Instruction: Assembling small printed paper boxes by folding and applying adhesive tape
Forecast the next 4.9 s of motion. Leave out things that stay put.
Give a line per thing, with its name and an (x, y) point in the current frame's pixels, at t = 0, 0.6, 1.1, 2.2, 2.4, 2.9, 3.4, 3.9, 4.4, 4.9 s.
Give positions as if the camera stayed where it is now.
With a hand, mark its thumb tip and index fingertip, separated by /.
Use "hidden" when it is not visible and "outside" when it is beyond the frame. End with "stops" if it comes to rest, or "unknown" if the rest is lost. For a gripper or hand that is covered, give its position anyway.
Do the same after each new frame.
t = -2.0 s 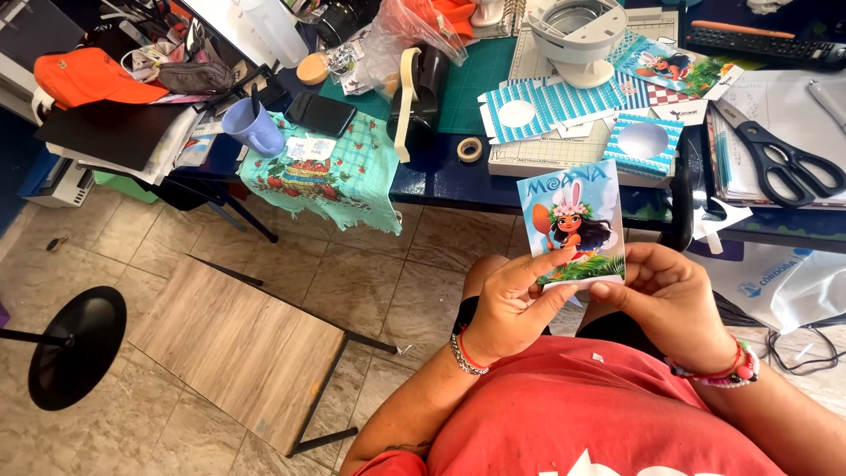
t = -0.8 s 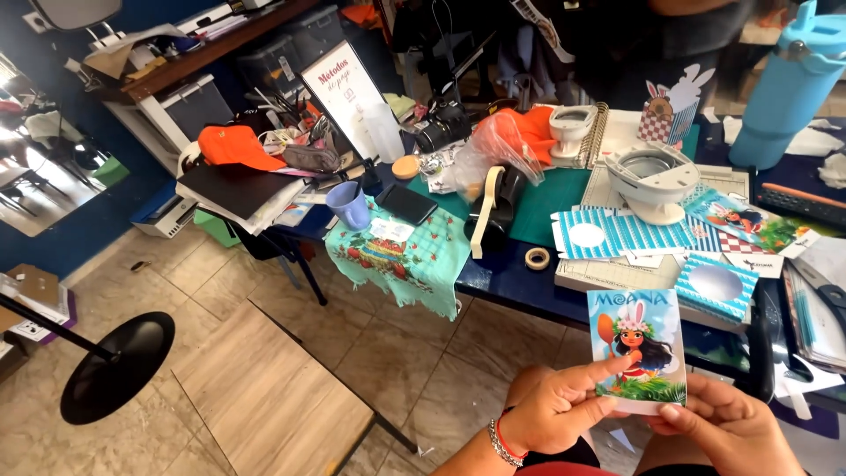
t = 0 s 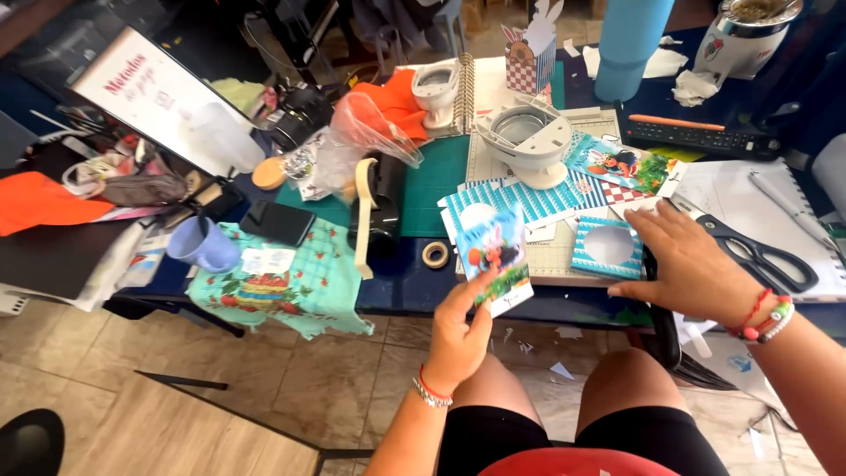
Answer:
folded Moana printed card: (494, 260) (538, 204) (496, 198) (488, 283) (506, 293) (565, 307) (599, 350) (621, 371) (667, 388) (609, 464)
blue striped box with round window: (608, 247) (630, 232) (626, 247) (624, 359) (625, 369) (680, 354) (683, 351) (687, 356) (715, 361) (647, 371)
left hand: (484, 303)/(495, 270) (540, 255)/(541, 214) (634, 269)/(516, 208) (622, 394)/(493, 288) (631, 419)/(511, 299) (578, 383)/(583, 348) (593, 396)/(615, 386) (603, 406)/(631, 396) (588, 388)/(654, 433) (634, 428)/(578, 379)
right hand: (614, 296)/(628, 214) (659, 280)/(644, 208) (686, 246)/(621, 233) (683, 391)/(609, 329) (652, 380)/(623, 329) (692, 407)/(726, 295) (673, 397)/(733, 310) (669, 402)/(734, 316) (653, 382)/(701, 311) (612, 416)/(688, 335)

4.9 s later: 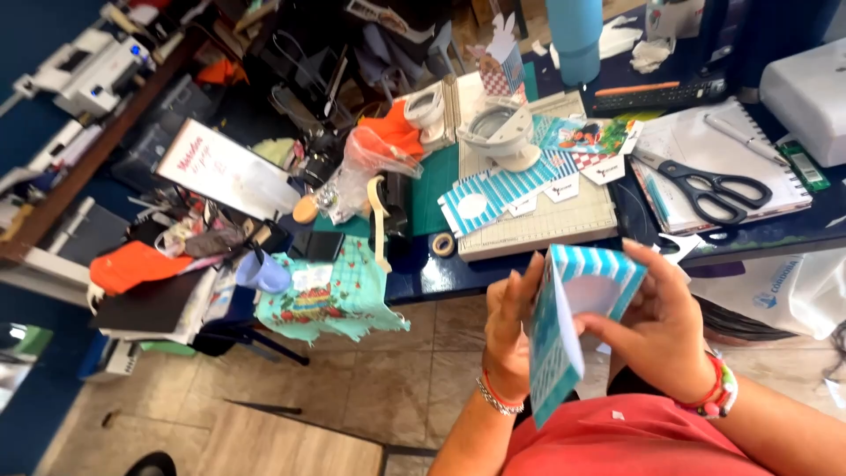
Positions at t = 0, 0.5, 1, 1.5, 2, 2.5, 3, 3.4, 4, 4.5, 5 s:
folded Moana printed card: (553, 341) (536, 363) (497, 297) (531, 272) (550, 237) (556, 234) (551, 227) (576, 218) (519, 194) (512, 208) (512, 208)
blue striped box with round window: (598, 283) (585, 304) (564, 295) (580, 306) (575, 304) (599, 294) (602, 280) (622, 284) (576, 201) stops
small roll of tape: (443, 245) (443, 245) (443, 245) (443, 245) (443, 245) (443, 245) (443, 245) (443, 245) (442, 249) (441, 254) (484, 302)
left hand: (580, 320)/(511, 277) (547, 325)/(528, 293) (526, 298)/(531, 306) (547, 303)/(549, 288) (518, 319)/(525, 279) (509, 308)/(511, 271) (490, 318)/(501, 279) (551, 351)/(540, 293) (442, 256)/(439, 241) (448, 262)/(441, 253) (488, 319)/(478, 302)
right hand: (580, 326)/(627, 249) (570, 341)/(632, 279) (573, 367)/(611, 251) (577, 358)/(606, 274) (610, 332)/(603, 257) (626, 320)/(613, 252) (629, 301)/(607, 238) (644, 290)/(612, 260) (592, 226)/(587, 167) (553, 262)/(543, 231) (514, 304)/(506, 295)

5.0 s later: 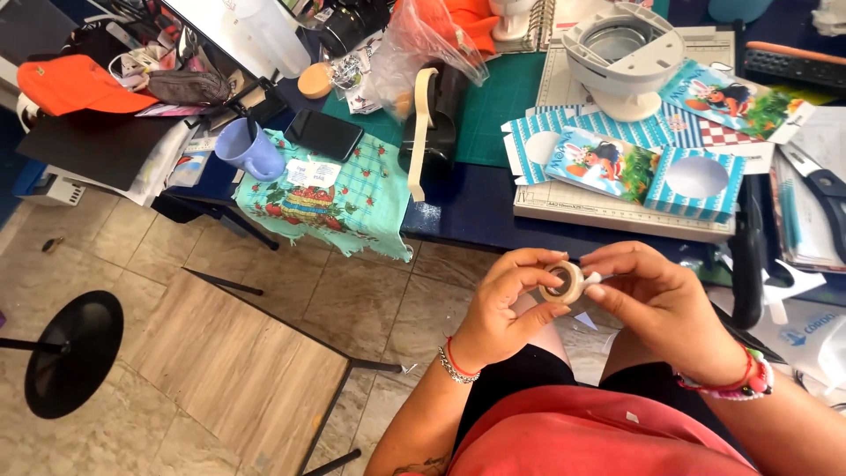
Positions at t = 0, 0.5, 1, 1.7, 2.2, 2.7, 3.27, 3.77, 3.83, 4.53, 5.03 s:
small roll of tape: (562, 282) (553, 323) (586, 317) (591, 303) (576, 314) (581, 319) (503, 242) (459, 197) stops
black-handled scissors: (822, 185) (822, 185) (822, 185) (822, 208) (681, 397) (661, 372) (693, 338) (693, 348) (696, 349) (795, 279) outside
short strip of white tape: hidden (613, 294) (644, 296) (624, 262) (611, 265) (622, 272) (625, 235) (609, 251) (650, 255) (592, 250) (634, 287)
left hand: (563, 306)/(557, 282) (576, 320)/(560, 323) (602, 310)/(601, 315) (596, 288)/(594, 291) (580, 288)/(583, 291) (588, 294)/(588, 299) (471, 206)/(483, 186) (621, 259)/(624, 220) (641, 269)/(649, 241) (592, 252)/(572, 253) (625, 301)/(630, 285)
right hand: (594, 292)/(588, 278) (657, 274)/(660, 271) (698, 295)/(688, 277) (794, 259)/(820, 240) (707, 452)/(647, 378) (668, 423)/(644, 370) (691, 389)/(678, 347) (702, 406)/(670, 365) (709, 409)/(672, 366) unknown

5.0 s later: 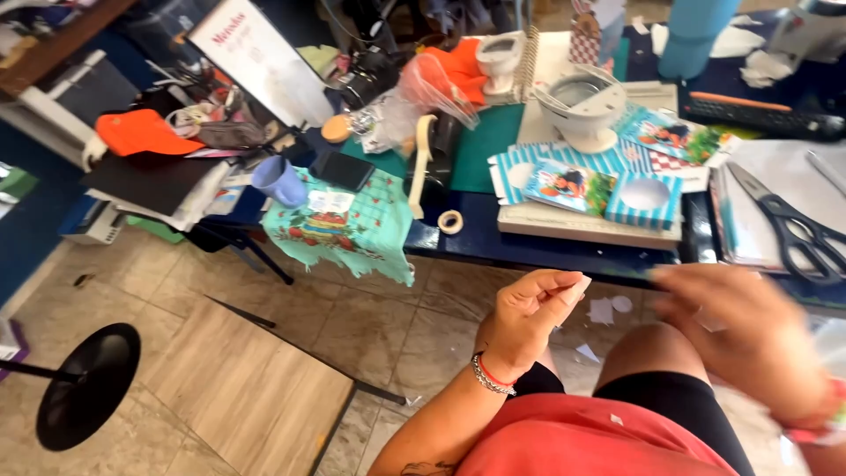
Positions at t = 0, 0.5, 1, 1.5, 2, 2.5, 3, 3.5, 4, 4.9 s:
folded Moana printed card: (570, 186) (570, 186) (561, 200) (549, 207) (564, 242) (577, 281) (596, 273) (596, 267) (624, 294) (633, 309)
blue striped box with round window: (644, 200) (644, 200) (649, 196) (643, 245) (618, 300) (620, 342) (607, 368) (588, 363) (562, 347) (549, 300)
short strip of white tape: (582, 282) (647, 199) (707, 122) (712, 172) (702, 235) (739, 291) (700, 351) (633, 368) (618, 377) hidden
left hand: (575, 293)/(579, 280) (554, 279)/(576, 271) (562, 266)/(554, 241) (566, 269)/(532, 241) (586, 320)/(557, 241) (587, 380)/(562, 267) (589, 364)/(568, 276) (599, 350)/(531, 264) (613, 361)/(561, 289) (624, 369)/(556, 329)
right hand: (662, 308)/(658, 276) (671, 221)/(684, 212) (662, 229)/(694, 127) (664, 290)/(694, 182) (634, 358)/(683, 239) (622, 407)/(715, 294) (685, 380)/(701, 358) (655, 397)/(653, 383) (651, 407)/(637, 387) (629, 346)/(619, 350)

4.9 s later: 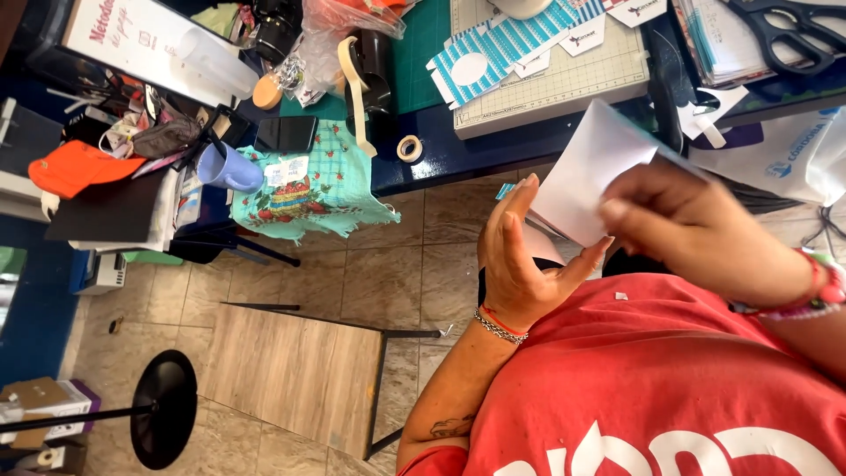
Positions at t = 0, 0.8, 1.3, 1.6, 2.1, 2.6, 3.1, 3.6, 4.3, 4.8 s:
folded Moana printed card: (601, 172) (611, 169) (613, 184) (613, 189) (604, 188) (643, 187) (605, 196) (568, 208) (561, 206) (548, 211)
blue striped box with round window: (505, 193) (504, 200) (511, 211) (513, 219) (509, 223) (545, 228) hidden hidden hidden hidden
short strip of white tape: hidden (563, 226) (559, 242) (557, 249) hidden hidden hidden hidden hidden hidden
left hand: (603, 237)/(511, 220) (598, 247)/(521, 244) (602, 259)/(536, 274) (602, 262)/(528, 294) (604, 273)/(506, 311) (607, 287)/(533, 215) (584, 243)/(579, 228) (591, 244)/(601, 234) (558, 220)/(588, 213) (578, 228)/(583, 197)
right hand: (607, 212)/(600, 219) (580, 229)/(586, 257) (562, 233)/(591, 261) (558, 244)/(605, 273) (570, 260)/(625, 275) (625, 242)/(614, 227) (619, 239)/(606, 234) (612, 215)/(602, 211) (595, 211)/(572, 193) (608, 213)/(615, 210)

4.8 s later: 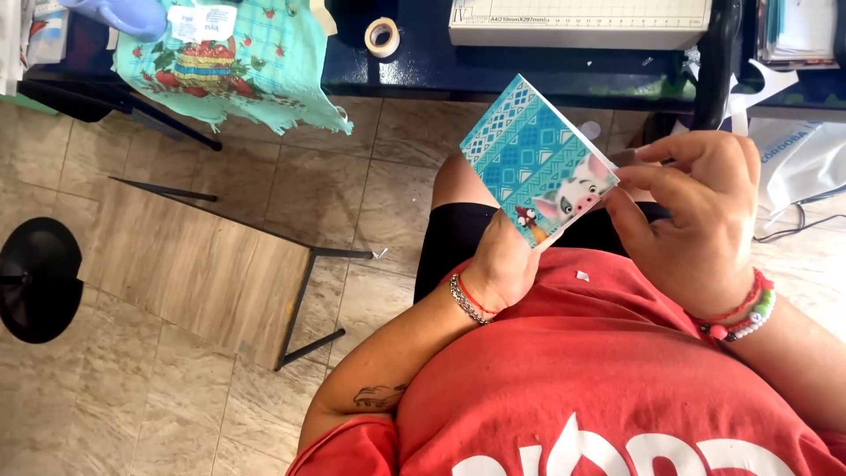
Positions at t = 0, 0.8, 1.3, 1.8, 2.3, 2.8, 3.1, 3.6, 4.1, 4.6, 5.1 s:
folded Moana printed card: (538, 161) (539, 163) (541, 162) (546, 159) (547, 158) (536, 153) (535, 149) (530, 144) (558, 165) (559, 157) (553, 169)
left hand: (567, 192)/(581, 152) (549, 183)/(578, 154) (548, 187)/(570, 157) (548, 193)/(563, 163) (559, 203)/(569, 173) (547, 196)/(561, 163) (553, 220)/(549, 169) (514, 164)/(544, 164) (529, 188)/(568, 164) (524, 179)/(552, 177) (522, 165)/(475, 86)
right hand: (607, 182)/(618, 181) (605, 179)/(614, 181) (607, 178)/(617, 180) (632, 181)/(623, 177) (652, 196)/(625, 174) (616, 180)/(630, 187) (597, 175)/(607, 170) (747, 190)/(713, 173) (598, 235)/(608, 167) (616, 222)/(609, 192) (617, 219)/(606, 202)

